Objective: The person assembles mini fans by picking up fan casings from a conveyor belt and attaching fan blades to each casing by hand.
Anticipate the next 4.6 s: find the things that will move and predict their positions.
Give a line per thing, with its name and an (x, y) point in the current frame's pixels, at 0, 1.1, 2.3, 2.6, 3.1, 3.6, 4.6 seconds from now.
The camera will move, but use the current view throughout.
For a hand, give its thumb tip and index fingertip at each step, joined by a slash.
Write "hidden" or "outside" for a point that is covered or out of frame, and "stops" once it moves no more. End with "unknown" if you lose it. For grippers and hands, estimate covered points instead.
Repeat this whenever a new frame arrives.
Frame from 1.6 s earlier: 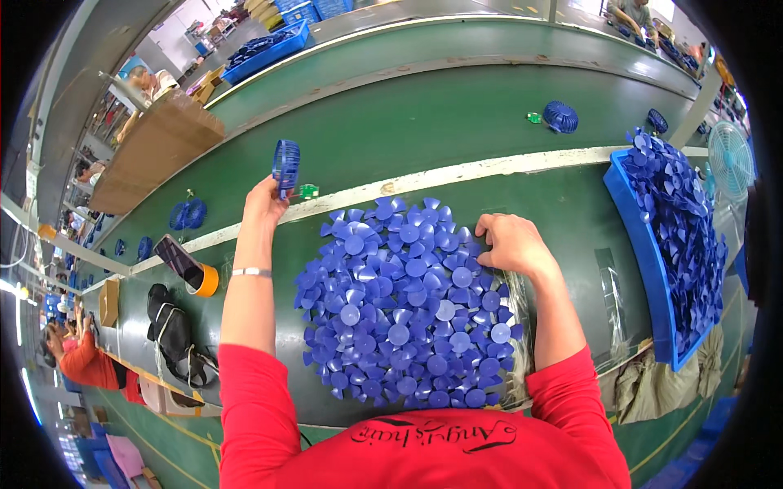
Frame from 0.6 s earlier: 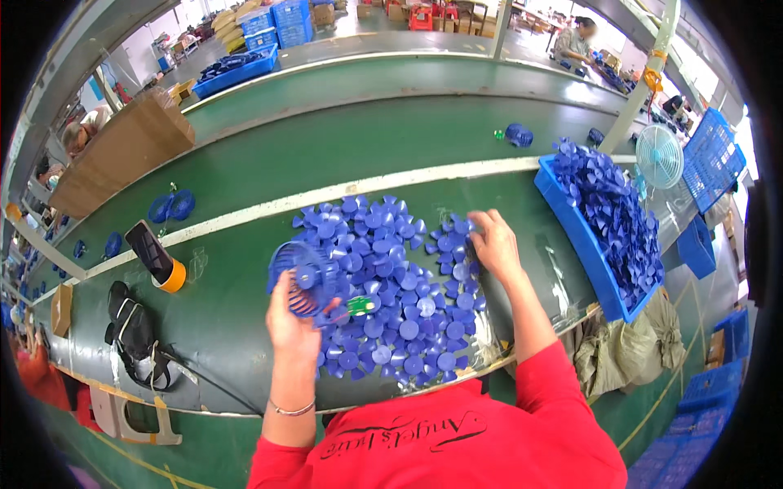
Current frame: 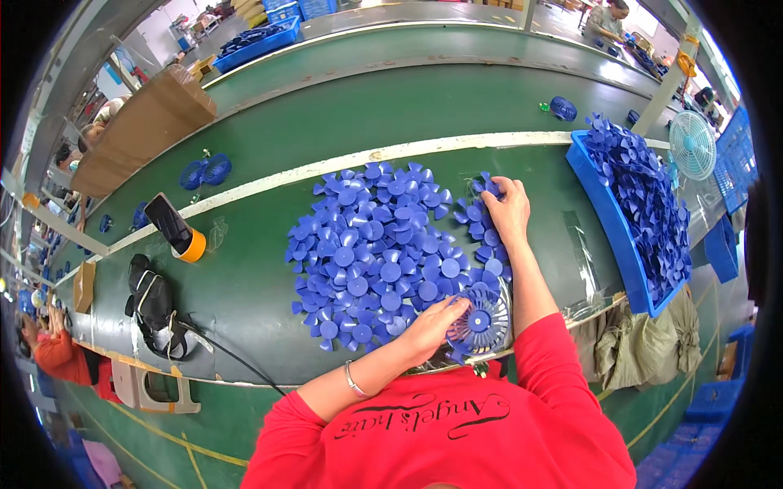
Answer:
blue fan casing: (478, 320) (331, 244) (378, 218) (595, 83) stops
blue fan casing: (217, 169) (217, 169) (217, 169) (217, 169) (217, 169) (217, 169) (444, 175)
blue fan blade: (488, 188) (392, 216) (410, 214) (474, 121) hidden hidden hidden
blue fan blade: hidden hidden hidden hidden (464, 196) (464, 180) (452, 185)
left hand: (464, 300)/(475, 308) (373, 221)/(370, 206) (373, 242)/(346, 215) (311, 226)/(297, 214) (331, 222)/(329, 214) (329, 145)/(320, 158) (433, 174)/(417, 168)
right hand: (485, 194)/(494, 180) (399, 241)/(390, 213) (407, 233)/(423, 209) (492, 182)/(500, 170) (470, 206)/(475, 188) (464, 191)/(469, 178) (449, 201)/(460, 177)

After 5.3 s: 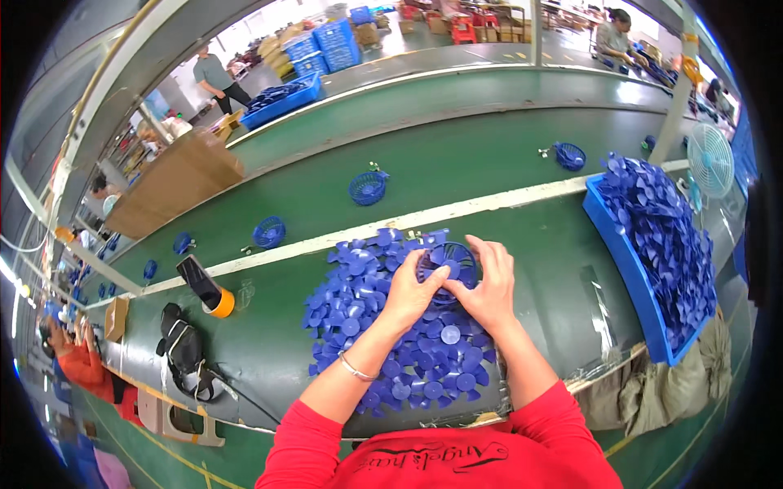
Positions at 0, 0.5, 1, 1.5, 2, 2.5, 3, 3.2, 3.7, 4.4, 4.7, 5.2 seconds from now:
blue fan casing: (450, 268) (463, 267) (467, 276) (591, 147) stops
blue fan casing: (368, 187) (368, 187) (368, 187) (368, 187) (441, 177) (440, 209) (454, 258) (462, 268) (456, 282) (479, 169) stops
blue fan casing: (269, 232) (269, 232) (269, 232) (269, 232) (269, 232) (269, 232) (269, 232) (269, 232) (269, 232) (269, 232) (422, 196) (395, 209)
blue fan blade: (447, 268) (456, 267) (466, 273) (545, 156) (545, 156) (545, 156) (545, 156) (545, 156) (545, 156) hidden hidden hidden
blue fan blade: hidden hidden hidden hidden (472, 303) (483, 259) (463, 270) (456, 272) (455, 277) (479, 171) stops
blue fan blade: hidden hidden hidden hidden hidden hidden hidden hidden hidden hidden (445, 279) (474, 270)
left hand: (448, 271)/(436, 257) (452, 273)/(444, 260) (460, 285)/(449, 268) (432, 201)/(417, 191) (426, 180)/(418, 183) (428, 206)/(434, 204) (438, 247)/(437, 247) (456, 270)/(442, 261) (460, 282)/(446, 263) (409, 201)/(395, 211) (411, 207)/(408, 218) (381, 204)/(386, 207)
right hand: (448, 281)/(467, 247) (453, 285)/(474, 241) (449, 297)/(466, 272) (493, 253)/(513, 231) (472, 312)/(476, 295) (481, 271)/(492, 247) (460, 283)/(469, 257) (457, 286)/(464, 261) (449, 293)/(466, 265) (463, 277)/(461, 256) (450, 293)/(446, 268) (482, 286)/(484, 267)

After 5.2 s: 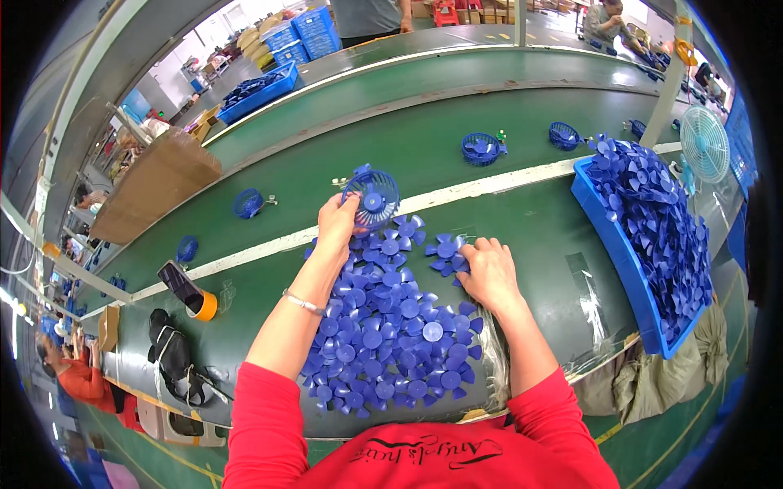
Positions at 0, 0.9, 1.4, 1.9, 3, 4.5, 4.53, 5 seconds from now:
blue fan casing: (371, 198) (370, 294) (392, 293) (400, 262) (537, 106) stops
blue fan casing: (248, 203) (248, 203) (248, 203) (248, 203) (329, 181) (344, 323) (346, 319) (403, 171)
blue fan blade: (455, 259) (416, 274) (423, 273) (427, 252) hidden hidden hidden hidden
blue fan blade: hidden hidden hidden hidden (418, 252) (379, 301) (381, 298) (375, 170)
left hand: (354, 194)/(360, 197) (392, 258)/(394, 255) (425, 280)/(411, 260) (430, 257)/(408, 234) (323, 188)/(324, 191) (435, 275)/(420, 254) (437, 274)/(421, 253) (318, 203)/(310, 198)
right hand: (464, 275)/(466, 256) (418, 290)/(418, 263) (417, 294)/(431, 254) (420, 274)/(440, 259) (444, 285)/(441, 262) (428, 283)/(443, 260) (428, 281)/(444, 260) (477, 205)/(494, 187)

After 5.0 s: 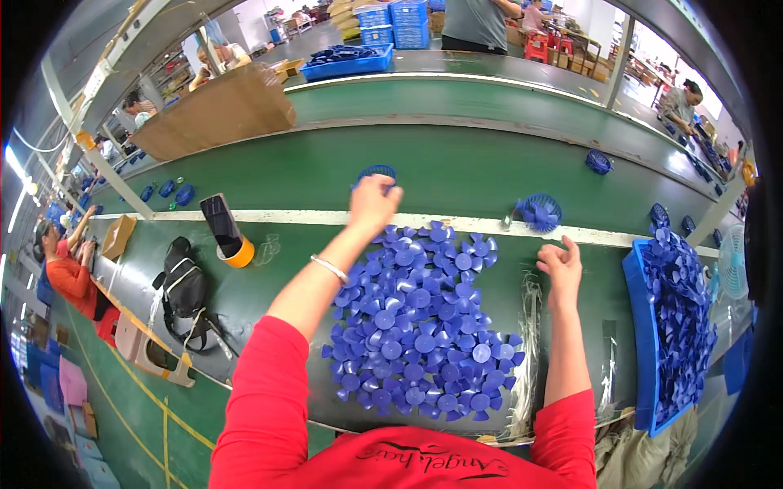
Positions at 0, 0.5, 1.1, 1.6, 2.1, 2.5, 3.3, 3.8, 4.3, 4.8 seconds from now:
blue fan casing: (377, 178) (379, 187) (426, 226) (448, 300) (455, 299) (534, 173) stops
blue fan blade: hidden (485, 260) (482, 255) (440, 277) (452, 289) (529, 182) hidden hidden hidden hidden
left hand: (398, 191)/(390, 183) (363, 196)/(362, 192) (402, 209)/(406, 221) (446, 291)/(438, 267) (459, 300)/(451, 274) (433, 222)/(419, 201) (356, 234)/(356, 227) (375, 262)/(377, 254) (330, 240)/(338, 254) (343, 244)/(347, 259)
right hand: (545, 248)/(561, 236) (493, 271)/(489, 251) (477, 272)/(490, 246) (450, 305)/(482, 264) (446, 307)/(473, 293) (528, 264)/(537, 253) (518, 285)/(520, 277) (524, 280)/(524, 274) (529, 278)/(530, 273) (483, 265)/(497, 251)

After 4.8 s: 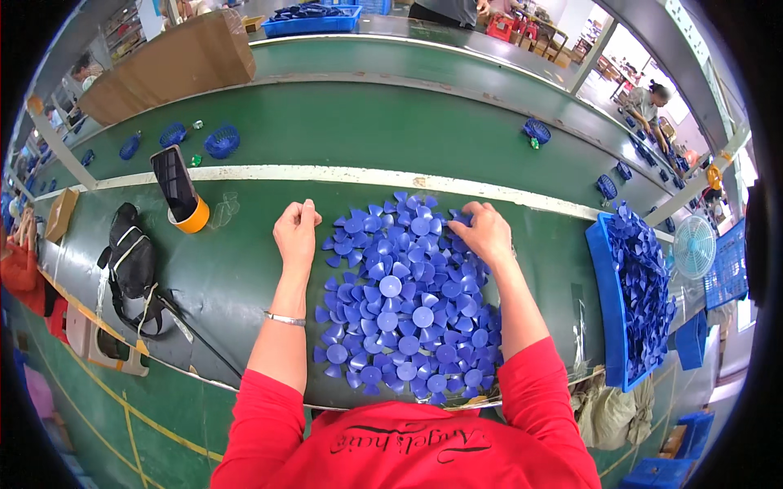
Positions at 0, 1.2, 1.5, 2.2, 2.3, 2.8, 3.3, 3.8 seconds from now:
blue fan casing: (221, 142) (221, 142) (221, 142) (221, 142) (221, 142) (318, 139) (346, 145) (426, 250)
blue fan blade: (460, 221) (499, 224) (503, 218) (485, 209) (480, 209) (475, 212) (477, 206) (424, 235)
left hand: (309, 201)/(312, 218) (318, 205)/(309, 222) (325, 205)/(314, 223) (329, 208)/(316, 226) (325, 207)/(311, 228) (310, 154)/(302, 169) (321, 153)/(311, 150) (390, 219)/(382, 211)
right hand: (455, 226)/(468, 212) (499, 229)/(508, 223) (499, 221)/(506, 219) (482, 213)/(490, 206) (478, 214)/(485, 205) (473, 222)/(484, 213) (474, 215)/(484, 207) (422, 251)/(432, 223)

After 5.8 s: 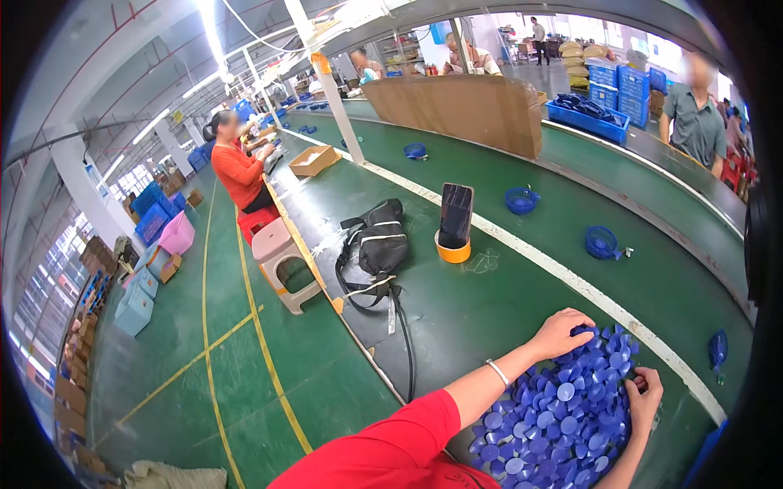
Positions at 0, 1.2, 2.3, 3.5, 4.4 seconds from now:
blue fan casing: (601, 242) (601, 242) (653, 313) (675, 363) (719, 348)
blue fan casing: (521, 200) (521, 200) (521, 200) (521, 200) (634, 283)
blue fan blade: (636, 380) (640, 373) (661, 359) (668, 365) hidden
left hand: (589, 338)/(590, 325) (608, 278)/(603, 273) (637, 290)/(632, 291) (662, 356)/(663, 328) (623, 268)/(619, 266)
right hand: (627, 388)/(637, 374) (635, 384)/(648, 366) (655, 370)/(671, 352) (659, 367)/(670, 365) (629, 422)/(637, 405)

